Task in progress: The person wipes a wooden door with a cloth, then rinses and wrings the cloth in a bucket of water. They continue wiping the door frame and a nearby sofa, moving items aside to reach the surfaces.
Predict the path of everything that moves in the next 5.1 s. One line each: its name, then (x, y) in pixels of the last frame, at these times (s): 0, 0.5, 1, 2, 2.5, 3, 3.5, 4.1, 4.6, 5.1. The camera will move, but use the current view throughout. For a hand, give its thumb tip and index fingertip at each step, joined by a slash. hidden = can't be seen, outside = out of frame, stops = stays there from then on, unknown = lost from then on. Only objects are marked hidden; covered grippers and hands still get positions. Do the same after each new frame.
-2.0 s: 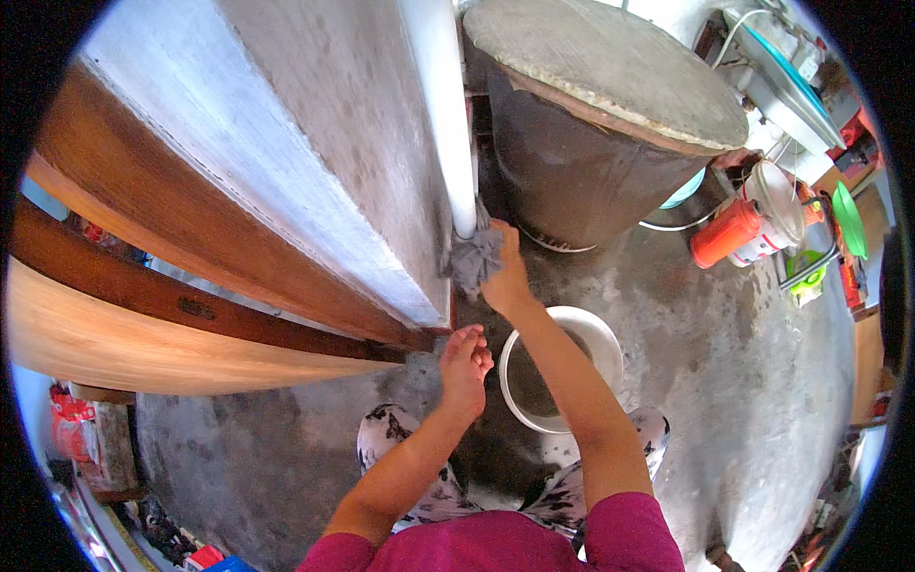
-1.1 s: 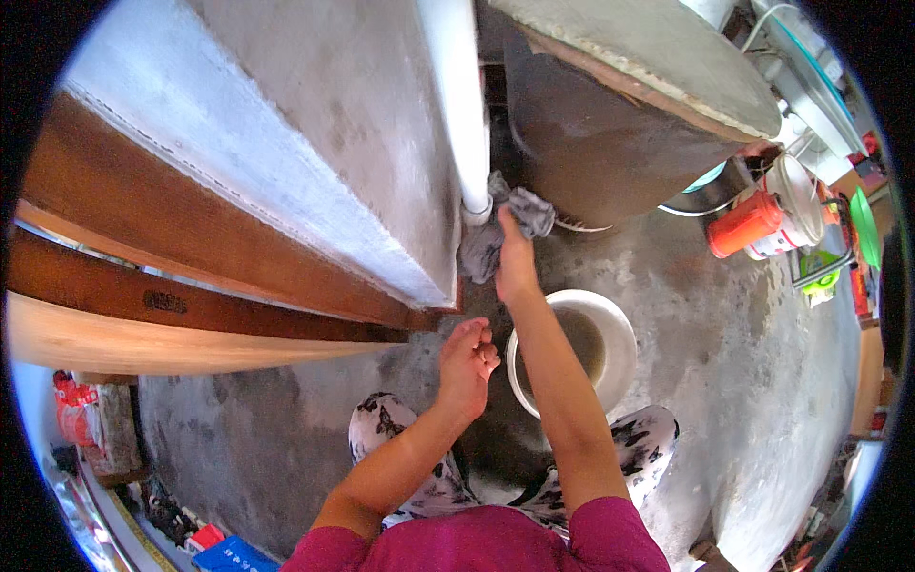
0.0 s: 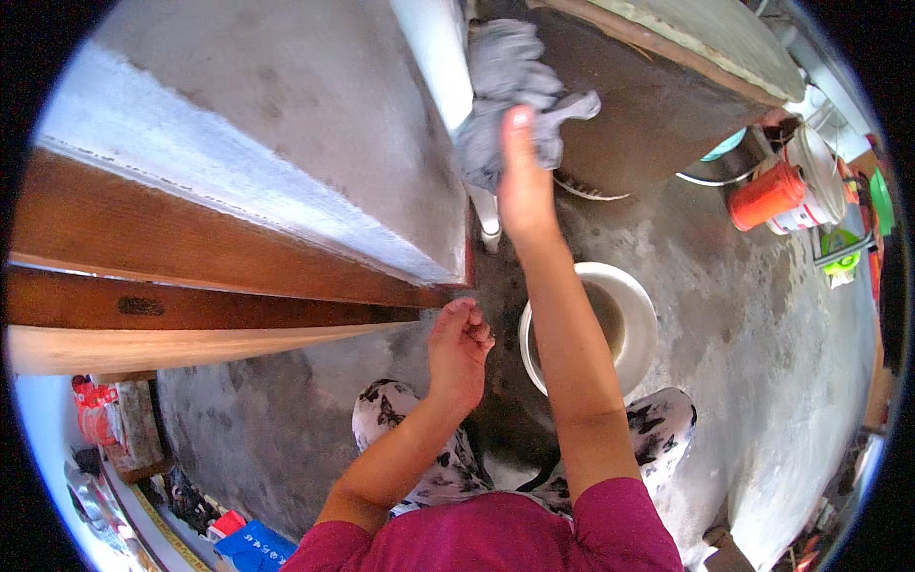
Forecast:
gray cleaning cloth: (512, 100) (543, 132) (556, 232) hidden (352, 318) (376, 312) (390, 308) (142, 182) (455, 325) (203, 363)
left hand: (462, 307)/(469, 304) (501, 323)/(500, 312) (535, 334)/(514, 314) unknown
right hand: (512, 121)/(492, 109) (516, 138)/(521, 118) (536, 242)/(551, 204) (599, 276)/(608, 254) (612, 277)/(614, 255) (616, 279)/(624, 256) (608, 281)/(619, 257) (611, 282)/(624, 258) (614, 281)/(627, 256) (617, 278)/(628, 252)

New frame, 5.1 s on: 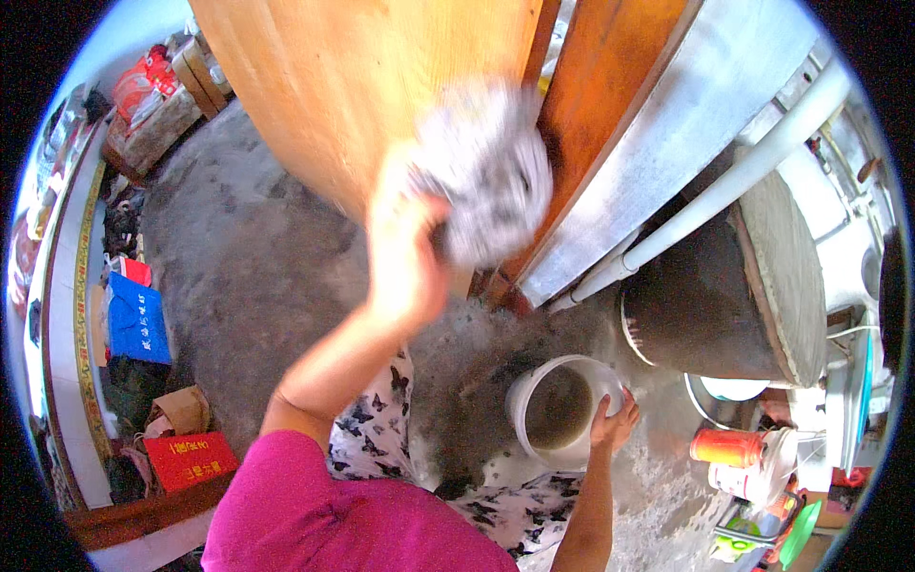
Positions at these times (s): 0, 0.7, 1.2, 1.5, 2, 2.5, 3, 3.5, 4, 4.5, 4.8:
gray cleaning cloth: (483, 169) (460, 293) (541, 132) outside (495, 101) outside (454, 167) (518, 49) (482, 274) (528, 346) (520, 341)
left hand: (448, 192)/(448, 140) (462, 288)/(457, 272) unknown

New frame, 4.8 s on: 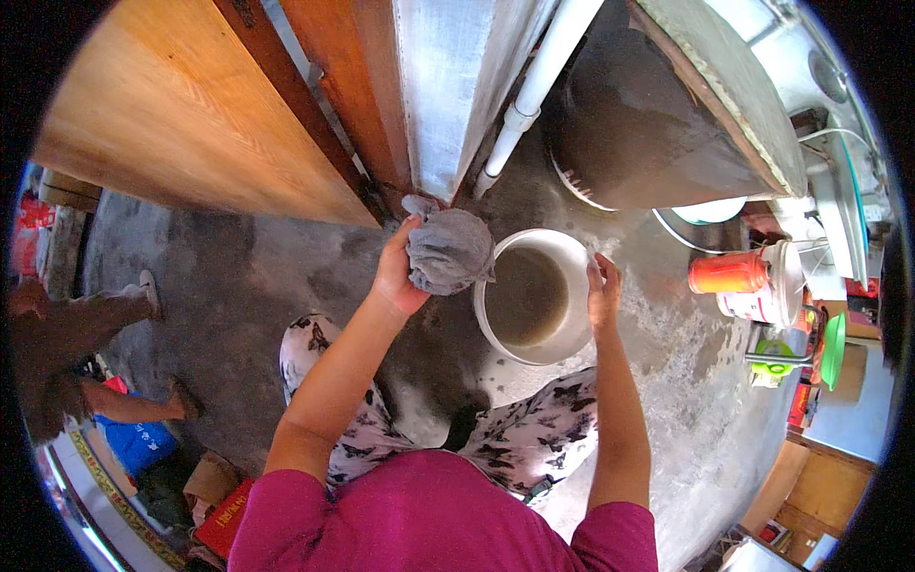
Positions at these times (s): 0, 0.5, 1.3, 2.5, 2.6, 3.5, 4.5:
gray cleaning cloth: (448, 249) (447, 265) (457, 245) (475, 265) (477, 270) (519, 294) (532, 223)
left hand: (414, 215)/(442, 215) (421, 213)/(448, 225) (449, 236)/(461, 220) (449, 230)/(478, 236) (453, 235)/(482, 239) (470, 251)/(477, 242) (433, 230)/(439, 231)
right hand: (591, 264)/(596, 255) (603, 253)/(590, 269) (605, 259)/(598, 268) (551, 260)/(580, 235) (534, 268)/(564, 237) (522, 275)/(531, 268) (518, 243)/(542, 221)

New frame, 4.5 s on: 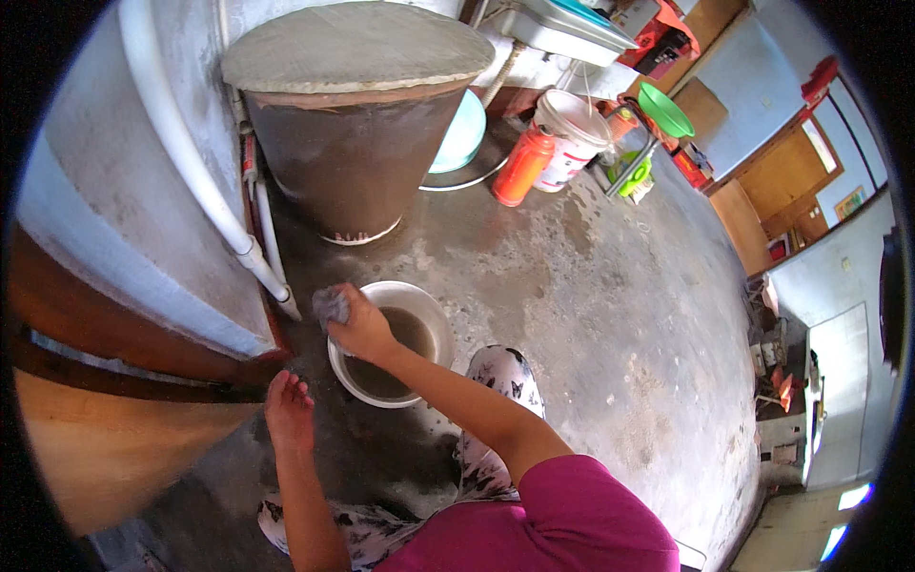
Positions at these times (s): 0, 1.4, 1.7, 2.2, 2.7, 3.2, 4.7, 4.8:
gray cleaning cloth: (330, 306) (253, 480) (282, 438) (505, 425) (652, 400) hidden hidden hidden
left hand: (279, 376)/(284, 372) (212, 433)/(246, 450) (241, 341)/(289, 389) (446, 442)/(426, 347) (253, 426)/(280, 400) unknown
right hand: (335, 328)/(335, 298) (266, 468)/(271, 439) (347, 413)/(337, 406) (555, 372)/(507, 335) (656, 298)/(584, 314) unknown

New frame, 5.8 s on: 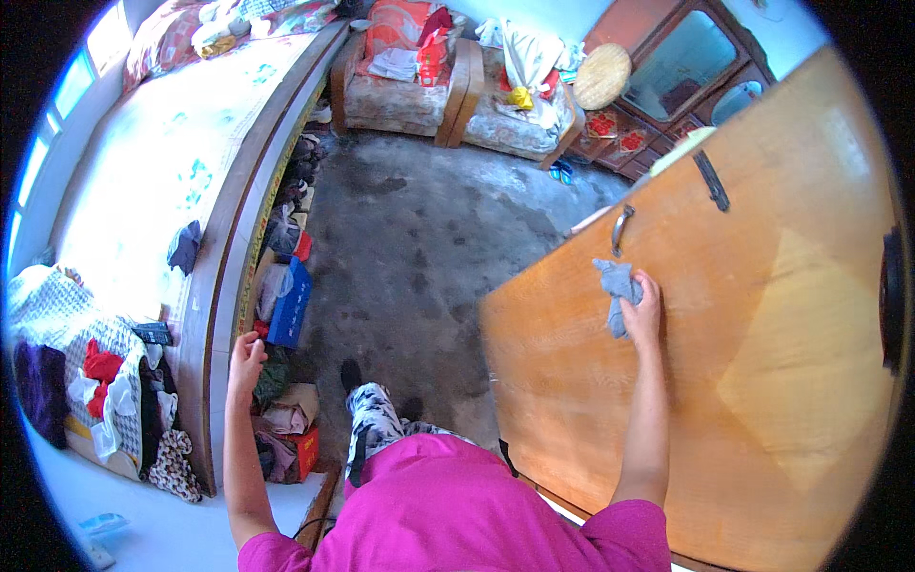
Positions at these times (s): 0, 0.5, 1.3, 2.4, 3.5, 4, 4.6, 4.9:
gray cleaning cloth: (619, 293) (609, 274) (616, 289) (442, 189) (402, 202) (396, 207) (322, 100) (286, 173)
bundle of purple and beige cloths: (184, 247) (184, 247) (188, 246) (189, 254) (201, 264) (267, 106) stops
left hand: (260, 341)/(257, 334) (185, 283)/(166, 274) (192, 275)/(171, 262) (193, 303)/(174, 307) (214, 304)/(198, 304) (264, 159)/(261, 140) stops
right hand: (622, 301)/(633, 279) (611, 277)/(620, 258) (619, 293)/(628, 277) (450, 186)/(450, 179) (410, 201)/(403, 194) (396, 199)/(401, 204) (318, 104)/(323, 104) (292, 181)/(292, 170)

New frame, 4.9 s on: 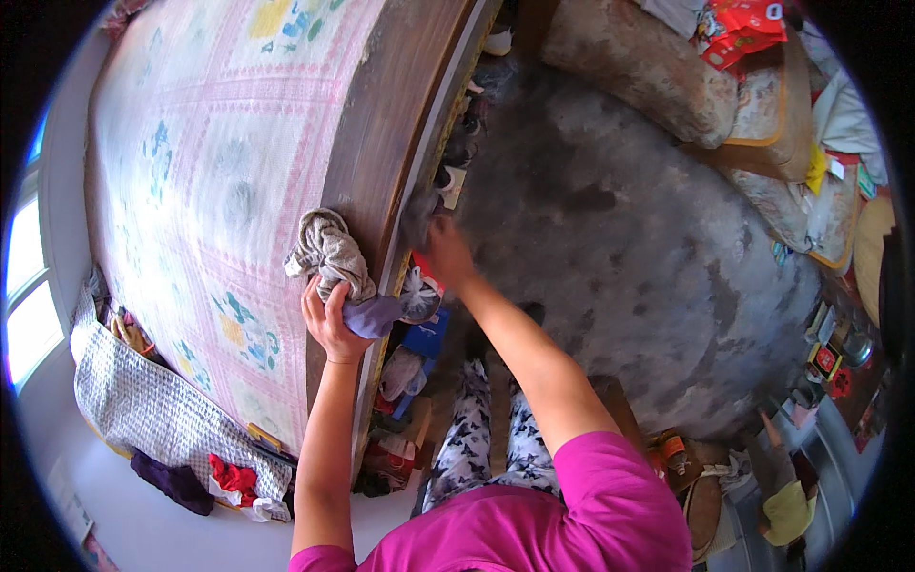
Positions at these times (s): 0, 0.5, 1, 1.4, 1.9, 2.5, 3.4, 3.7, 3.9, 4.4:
gray cleaning cloth: (419, 219) (592, 161) (611, 252) (660, 254) (703, 306) (673, 263) (640, 381) (644, 352) (642, 329) (636, 349)
bundle of purple and beige cloths: (339, 270) (346, 265) outside outside (422, 23) hidden hidden (434, 42) (424, 39) (416, 48)
left hand: (380, 300)/(345, 280) (384, 293)/(349, 275) outside (455, 11)/outside (480, 37)/outside (531, 7)/outside (486, 18)/outside (457, 22)/outside (439, 25)/outside (413, 37)/(404, 1)
right hand: (431, 243)/(432, 211) (591, 159)/(590, 142) (612, 254)/(615, 244) (656, 254)/(659, 249) (693, 304)/(697, 310) (671, 259)/(673, 264) (632, 376)/(639, 383) (628, 357)/(646, 354) (632, 337)/(648, 332) (638, 348)/(636, 346)

